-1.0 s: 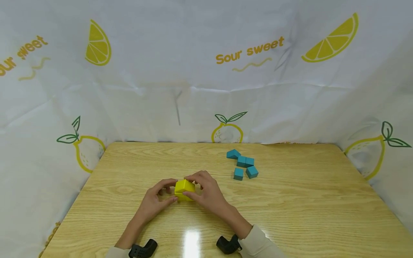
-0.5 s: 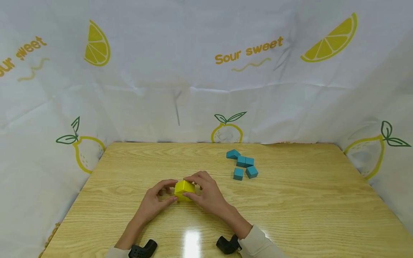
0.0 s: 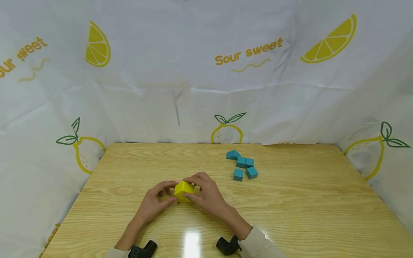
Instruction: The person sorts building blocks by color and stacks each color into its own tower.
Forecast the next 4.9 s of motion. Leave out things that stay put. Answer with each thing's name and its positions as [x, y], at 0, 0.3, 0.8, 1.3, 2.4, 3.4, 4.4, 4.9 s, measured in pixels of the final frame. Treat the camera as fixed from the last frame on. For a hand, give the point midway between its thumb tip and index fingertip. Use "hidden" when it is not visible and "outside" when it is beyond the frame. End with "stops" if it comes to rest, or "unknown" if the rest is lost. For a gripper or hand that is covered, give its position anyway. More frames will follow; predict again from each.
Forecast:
left hand: [181, 192] [181, 192] [181, 191] [181, 191] [168, 204] [230, 219] [238, 196] [237, 195]
right hand: [188, 190] [188, 190] [187, 189] [188, 190] [219, 189] [246, 184] [243, 175] [242, 176]

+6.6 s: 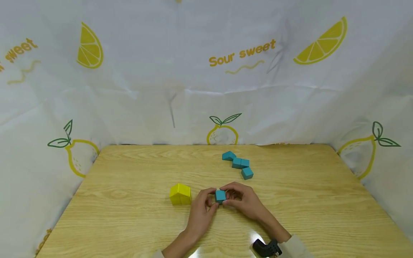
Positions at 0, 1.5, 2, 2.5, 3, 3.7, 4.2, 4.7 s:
right hand: [227, 197] [236, 185] [258, 173] [254, 175] stops

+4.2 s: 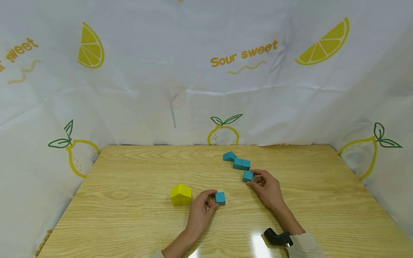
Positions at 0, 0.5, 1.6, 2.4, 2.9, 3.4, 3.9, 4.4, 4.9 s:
teal cube block: [248, 176] [248, 175] [231, 196] stops
right hand: [255, 177] [255, 176] [237, 196] [236, 198] [235, 198] [235, 197] [242, 186] [252, 174] [254, 168]

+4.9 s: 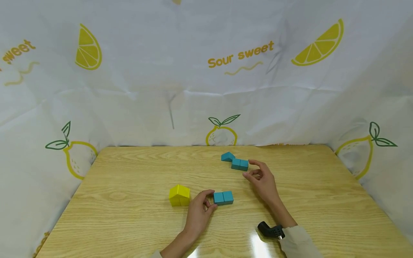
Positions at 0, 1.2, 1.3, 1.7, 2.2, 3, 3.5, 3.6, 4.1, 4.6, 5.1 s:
teal cube block: [244, 165] [245, 166] [245, 166] [245, 167] [245, 171] [228, 185] [222, 193] stops
right hand: [252, 168] [251, 167] [251, 167] [252, 168] [252, 172] [236, 185] [229, 192] [228, 193] stops

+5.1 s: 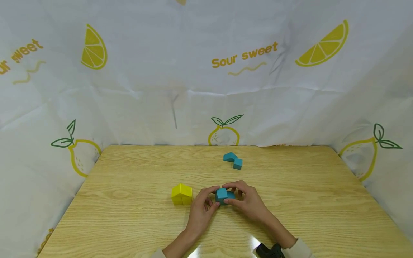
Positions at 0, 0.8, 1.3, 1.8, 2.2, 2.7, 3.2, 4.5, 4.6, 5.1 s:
teal cube block: [237, 164] [237, 164] [237, 164] [237, 164] [237, 164] [238, 163] [238, 163] [239, 164] [239, 165] [239, 175]

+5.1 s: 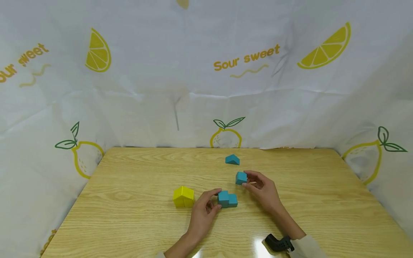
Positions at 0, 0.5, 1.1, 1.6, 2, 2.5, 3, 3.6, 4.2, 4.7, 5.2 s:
teal cube block: [241, 178] [236, 191] [233, 196] stops
right hand: [249, 179] [245, 191] [242, 196] [241, 196] [241, 196] [239, 197] [238, 197] [241, 194] [250, 176] [248, 167] [242, 161]

